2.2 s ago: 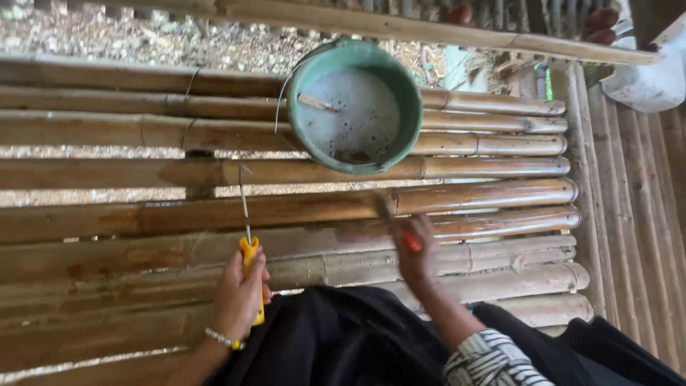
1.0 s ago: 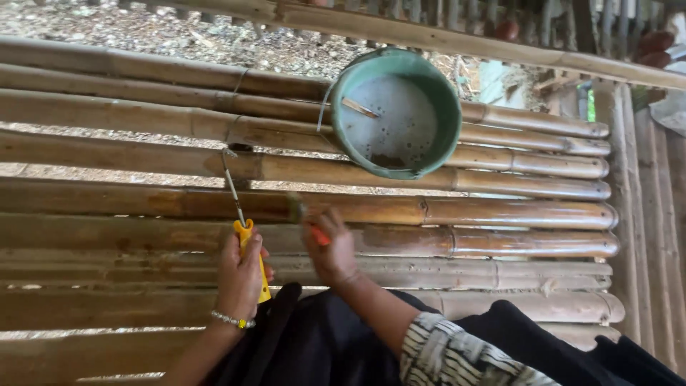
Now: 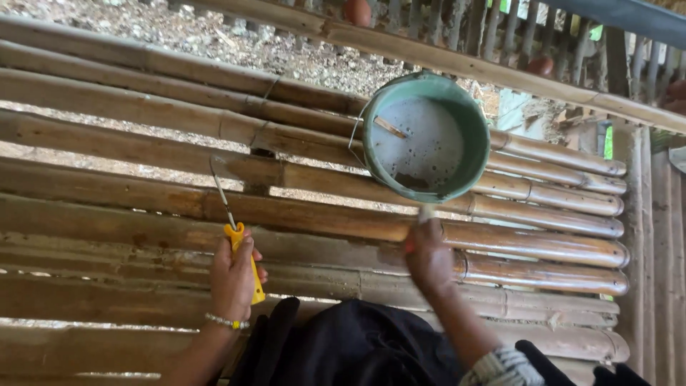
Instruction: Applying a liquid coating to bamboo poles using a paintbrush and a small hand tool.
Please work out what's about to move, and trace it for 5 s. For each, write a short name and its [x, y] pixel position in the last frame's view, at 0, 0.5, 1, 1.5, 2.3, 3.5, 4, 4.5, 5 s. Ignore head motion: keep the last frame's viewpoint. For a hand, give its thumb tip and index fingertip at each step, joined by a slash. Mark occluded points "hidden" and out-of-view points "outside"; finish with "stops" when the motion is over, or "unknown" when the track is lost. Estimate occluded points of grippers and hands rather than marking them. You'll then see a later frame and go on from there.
paintbrush with red-orange handle: [420, 227] [430, 215] [499, 157] [489, 197] [442, 251] [346, 230] [313, 222] [242, 203] [252, 203]
yellow-handled metal hook tool: [235, 233] [268, 236] [269, 233] [275, 231] [311, 264] [260, 263] [152, 265] [128, 267] [166, 260]
left hand: [248, 238]/[254, 234] [280, 243]/[286, 243] [281, 240]/[287, 245] [288, 238]/[290, 237] [321, 272]/[324, 276] [272, 269]/[277, 266] [167, 263]/[175, 261] [140, 266]/[149, 261] [175, 260]/[184, 255]
right hand: [417, 239]/[417, 216] [431, 216]/[427, 214] [507, 156]/[506, 156] [489, 201]/[486, 198] [433, 261]/[436, 253] [322, 247]/[324, 241] [308, 219]/[311, 222] [241, 200]/[237, 195] [254, 202]/[255, 196]

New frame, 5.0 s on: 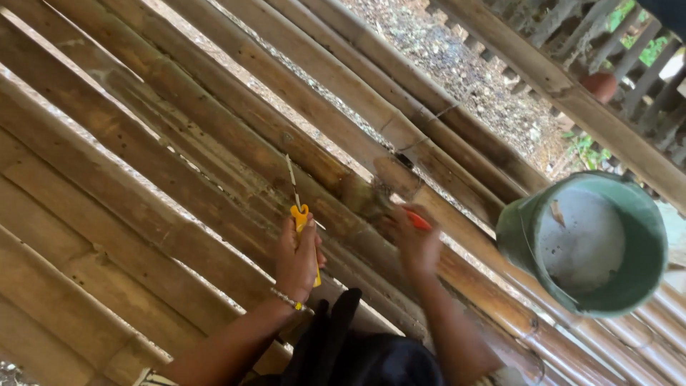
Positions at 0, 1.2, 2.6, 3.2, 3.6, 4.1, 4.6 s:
paintbrush with red-orange handle: [392, 208] [520, 335] [504, 348] [515, 363] [552, 365] outside [529, 341]
yellow-handled metal hook tool: [300, 217] [422, 305] [435, 331] [431, 345] [430, 334] [424, 325] [424, 304]
left hand: [310, 222]/[313, 220] [422, 322]/[408, 308] [436, 348]/[428, 347] [432, 357]/[420, 356] [430, 345]/[419, 347] [422, 337]/[412, 333] [425, 317]/[414, 316]
right hand: [396, 209]/[397, 204] [527, 340]/[527, 338] [494, 347]/[497, 343] [506, 359]/[507, 359] [545, 362]/[543, 366] [562, 382]/outside [527, 339]/[526, 340]

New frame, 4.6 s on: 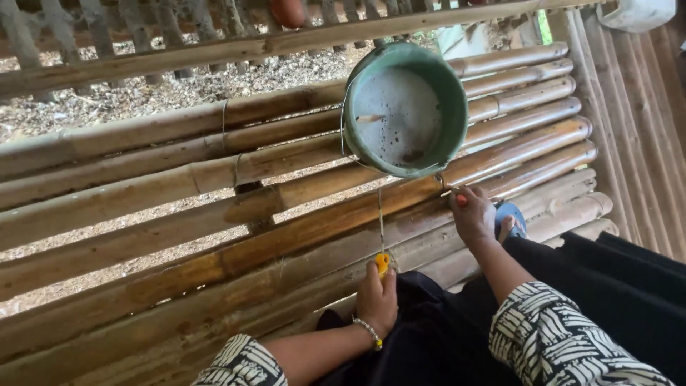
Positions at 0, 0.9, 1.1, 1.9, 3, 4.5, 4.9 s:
paintbrush with red-orange handle: [456, 194] [443, 213] [415, 245] [442, 233] [317, 256] [419, 158] [419, 158]
yellow-handled metal hook tool: [382, 259] [361, 270] [345, 298] [343, 344] [310, 359] [255, 294] [235, 334]
left hand: [390, 269]/[385, 272] [372, 280]/[363, 274] [358, 308]/[354, 319] [354, 348]/[354, 354] [322, 362]/[322, 355] [252, 293]/[269, 283] outside/[153, 379]
right hand: [453, 196]/[454, 194] [439, 220]/[445, 221] [418, 251]/[416, 251] [437, 244]/[437, 235] [317, 258]/[315, 249] [275, 323]/[255, 300] [256, 335]/[234, 325]

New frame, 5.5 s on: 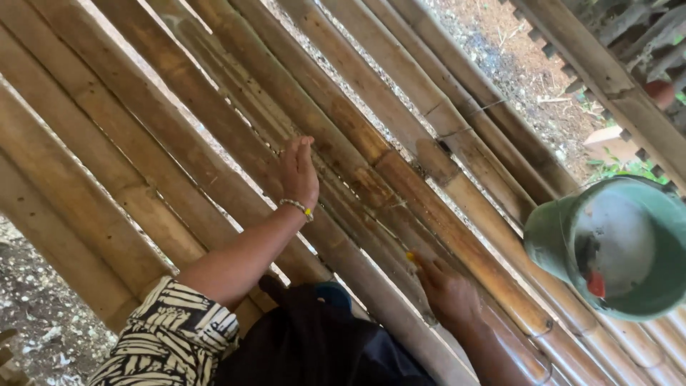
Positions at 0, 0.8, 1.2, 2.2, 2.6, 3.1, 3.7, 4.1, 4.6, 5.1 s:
yellow-handled metal hook tool: [412, 257] [467, 336] [452, 319] outside outside outside outside outside outside outside
left hand: [303, 143]/[313, 140] [381, 185]/[387, 189] [419, 211]/[419, 213] [452, 248]/[447, 252] [501, 332]/[478, 324] [534, 357]/[502, 353] [529, 348]/[497, 344] [525, 327]/[492, 322] [519, 314]/[487, 309] [526, 321]/[494, 318]
right hand: [418, 273]/[414, 252] [467, 352]/[465, 327] [456, 335]/[453, 314] outside outside outside outside outside outside outside

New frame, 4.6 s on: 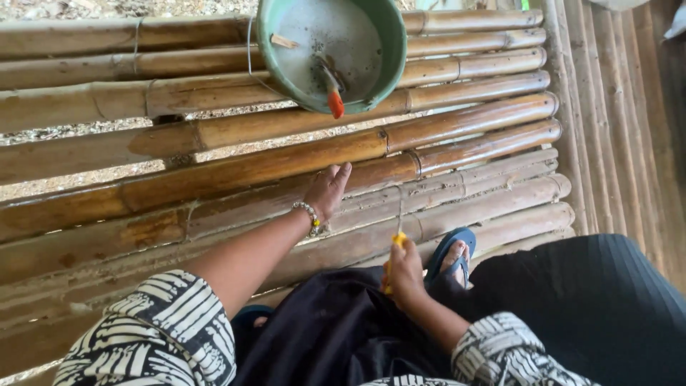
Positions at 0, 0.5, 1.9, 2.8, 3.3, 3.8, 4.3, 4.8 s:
yellow-handled metal hook tool: [399, 241] [450, 210] [356, 250] [402, 206] [396, 208] [411, 212] [327, 231] [424, 205]
left hand: [350, 164]/[345, 176] [360, 160]/[356, 174] [346, 143]/[342, 168] [286, 171]/[288, 165] [272, 180]/[278, 175] [278, 188]/[280, 181] [205, 188]/[218, 178] [168, 220]/[193, 207]
right hand: [395, 244]/[400, 240] [455, 210]/[447, 210] [351, 256]/[352, 252] [416, 209]/[399, 202] [407, 214]/[389, 206] [423, 220]/[408, 212] [336, 238]/[312, 240] [441, 210]/[414, 205]

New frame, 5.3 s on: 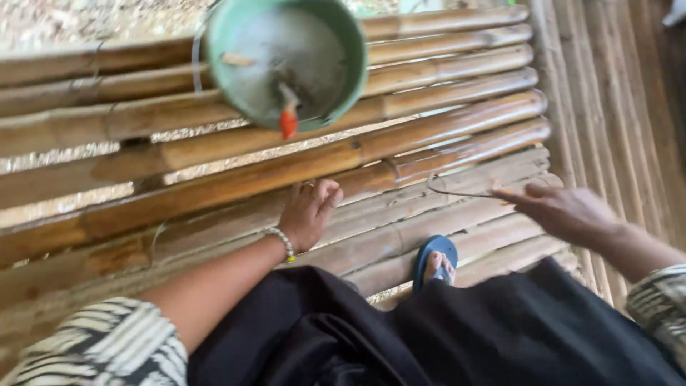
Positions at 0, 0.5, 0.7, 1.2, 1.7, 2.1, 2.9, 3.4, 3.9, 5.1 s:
paintbrush with red-orange handle: [287, 105] [287, 105] [287, 105] [287, 105] [287, 105] [287, 105] [287, 105] [300, 97] [312, 89] [544, 162]
yellow-handled metal hook tool: [502, 196] [503, 231] [509, 218] [538, 205] [540, 206] [533, 200] [520, 214] [508, 214] [462, 172] [550, 193]
left hand: [342, 193]/[339, 188] [410, 180]/[412, 177] [422, 177]/[422, 175] [460, 181]/[456, 180] [533, 188]/[520, 186] [512, 167]/[508, 165] [342, 74]/[334, 66] [313, 59]/[311, 55] [301, 94]/[288, 102] [515, 181]/[513, 170]
right hand: [523, 213]/[496, 198] [504, 239]/[502, 223] [503, 223]/[505, 204] [539, 205]/[539, 195] [547, 203]/[549, 195] [539, 194]/[541, 185] [527, 208]/[534, 196] [509, 213]/[512, 201] [464, 174]/[449, 154] [550, 189]/[552, 179]

